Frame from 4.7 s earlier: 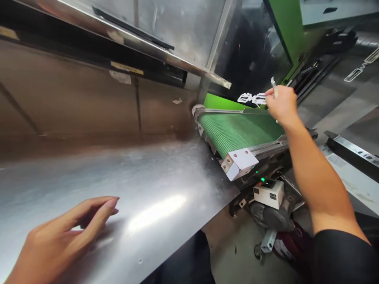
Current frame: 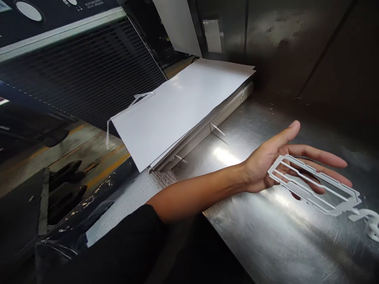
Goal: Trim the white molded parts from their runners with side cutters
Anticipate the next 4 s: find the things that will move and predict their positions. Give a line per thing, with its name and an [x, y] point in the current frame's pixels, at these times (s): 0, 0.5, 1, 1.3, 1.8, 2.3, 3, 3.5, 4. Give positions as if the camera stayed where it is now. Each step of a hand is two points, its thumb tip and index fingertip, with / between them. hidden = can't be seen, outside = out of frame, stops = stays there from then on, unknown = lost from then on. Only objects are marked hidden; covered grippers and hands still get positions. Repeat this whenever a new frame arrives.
white molded plastic frame: [313, 185] [308, 182] [287, 171] [290, 172] [288, 171] [288, 170] [300, 159] [332, 141] [284, 245]
white molded plastic frame: hidden outside outside outside outside outside outside [330, 223] outside
white curved plastic runner: [365, 218] [358, 217] [336, 205] [341, 205] [338, 202] [340, 204] [348, 193] [329, 175] [355, 263]
left hand: [291, 132]/[352, 169] [288, 129]/[349, 165] [276, 124]/[304, 151] [277, 129]/[302, 152] [274, 132]/[302, 155] [274, 122]/[302, 151] [266, 127]/[294, 147] [363, 179]/[331, 177] outside/[352, 265]

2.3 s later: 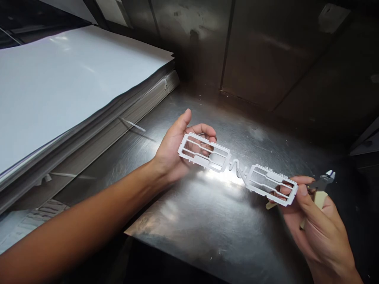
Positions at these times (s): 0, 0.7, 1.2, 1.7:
white molded plastic frame: [204, 153] [214, 141] [230, 122] [195, 222]
white molded plastic frame: [272, 185] [274, 180] [234, 185] [289, 202]
white curved plastic runner: [238, 169] [243, 159] [232, 150] [241, 208]
side cutters with cream handles: [317, 193] [326, 195] [280, 212] [344, 213]
left hand: [190, 110]/[211, 134] [186, 117]/[208, 132] [240, 146]/[235, 151] [252, 203]/[241, 210]
right hand: [299, 183]/[291, 184] [296, 184]/[292, 180] [250, 205]/[248, 202] [323, 213]/[301, 171]

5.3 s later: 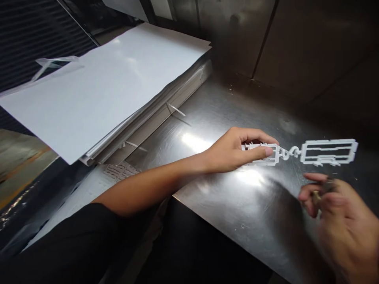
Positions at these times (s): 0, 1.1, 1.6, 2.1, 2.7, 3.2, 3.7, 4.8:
white molded plastic frame: [261, 154] [267, 171] [267, 173] [245, 184] [228, 190] [209, 161] [229, 192] [241, 204]
white molded plastic frame: [329, 152] [338, 179] [335, 180] [311, 177] [289, 158] [260, 120] [269, 142] [276, 162]
white curved plastic runner: [290, 152] [300, 174] [298, 174] [274, 179] [261, 176] [243, 139] [304, 160] [318, 170]
side cutters with cream handles: hidden [289, 188] [288, 187] [265, 189] [263, 190] [283, 192] [306, 195] [298, 183]
left hand: [284, 156]/[280, 148] [288, 174]/[289, 169] [287, 176]/[288, 170] [292, 170]/[286, 164] [289, 166]/[270, 171] [258, 132]/[258, 134] [289, 158]/[271, 163] [292, 181]/[280, 185]

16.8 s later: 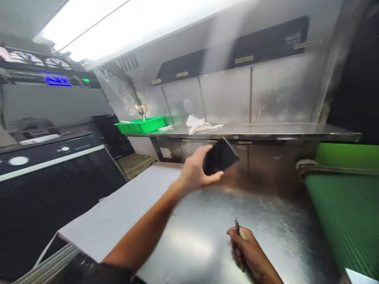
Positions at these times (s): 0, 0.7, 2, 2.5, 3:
black smartphone: [219, 158] [227, 179] [228, 187] stops
left hand: [222, 168]/[215, 145] [227, 192]/[220, 173] [229, 200]/[222, 181] stops

